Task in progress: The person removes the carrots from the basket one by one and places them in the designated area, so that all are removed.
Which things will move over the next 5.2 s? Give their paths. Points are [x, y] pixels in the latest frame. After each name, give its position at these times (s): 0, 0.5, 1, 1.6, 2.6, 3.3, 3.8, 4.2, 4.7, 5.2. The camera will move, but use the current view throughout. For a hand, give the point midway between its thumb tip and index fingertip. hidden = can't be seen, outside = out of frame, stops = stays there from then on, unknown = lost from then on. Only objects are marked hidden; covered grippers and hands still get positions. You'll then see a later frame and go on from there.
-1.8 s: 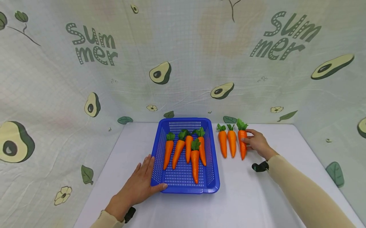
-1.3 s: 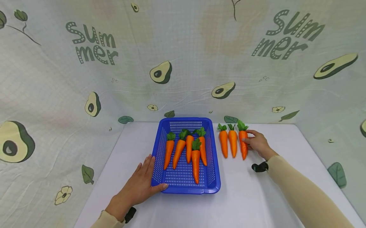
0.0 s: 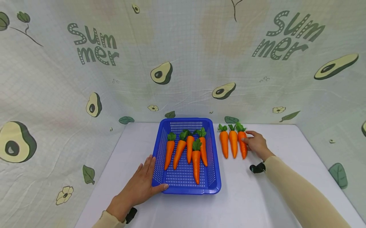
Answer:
right hand: [248, 137] [250, 137] [249, 136] [236, 130] [172, 137] [169, 146] [170, 147] [166, 147] [167, 143] [174, 139]

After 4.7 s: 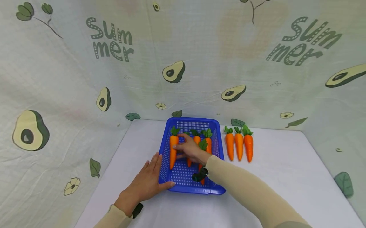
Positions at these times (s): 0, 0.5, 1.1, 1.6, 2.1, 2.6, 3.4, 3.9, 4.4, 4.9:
light orange toy carrot: [173, 148] [180, 146] [191, 141] [199, 141] [205, 140] [214, 139] [240, 137] [261, 139] [270, 144] [269, 146]
right hand: [175, 142] [182, 138] [193, 134] [200, 134] [206, 133] [214, 132] [240, 128] [261, 131] [269, 137] [269, 140]

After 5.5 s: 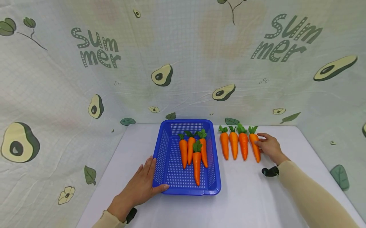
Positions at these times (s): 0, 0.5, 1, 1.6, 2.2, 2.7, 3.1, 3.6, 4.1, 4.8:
light orange toy carrot: [255, 144] [254, 145] [247, 148] stops
orange toy carrot: [184, 151] [184, 151] [184, 151] [184, 151] [184, 151] [184, 151] [184, 151] [176, 150] [169, 150] [165, 152]
right hand: [261, 139] [261, 140] [263, 138] [249, 129] [210, 127] [184, 136] [185, 140] [179, 144] [172, 145] [166, 147]

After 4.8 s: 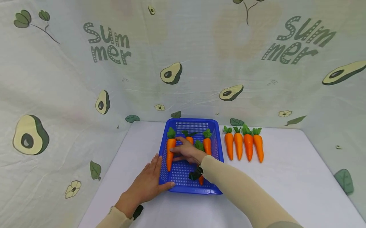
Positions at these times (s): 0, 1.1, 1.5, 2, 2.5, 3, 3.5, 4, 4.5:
orange toy carrot: [170, 151] [186, 145] [191, 145] [199, 143] [208, 140] [219, 138] [233, 135] [254, 138] [270, 141]
right hand: [172, 145] [186, 138] [191, 138] [199, 136] [209, 133] [221, 130] [235, 127] [256, 129] [273, 133]

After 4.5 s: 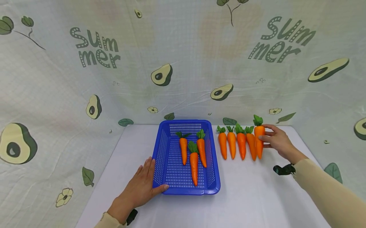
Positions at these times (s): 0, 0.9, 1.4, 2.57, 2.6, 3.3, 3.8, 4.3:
orange toy carrot: [260, 138] [264, 144] [262, 144] [263, 144] [263, 144] [260, 146] stops
right hand: [264, 131] [269, 138] [267, 139] [270, 141] [270, 140] [257, 131] [222, 126] [188, 131]

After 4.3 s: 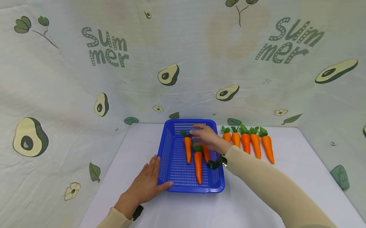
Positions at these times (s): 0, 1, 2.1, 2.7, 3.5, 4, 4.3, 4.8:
orange toy carrot with dark leaves: [188, 148] [183, 148] [170, 149] [170, 150] [182, 143] [195, 139] [204, 137] [216, 138]
right hand: [193, 130] [186, 139] [173, 144] [170, 143] [183, 135] [198, 130] [208, 129] [220, 130]

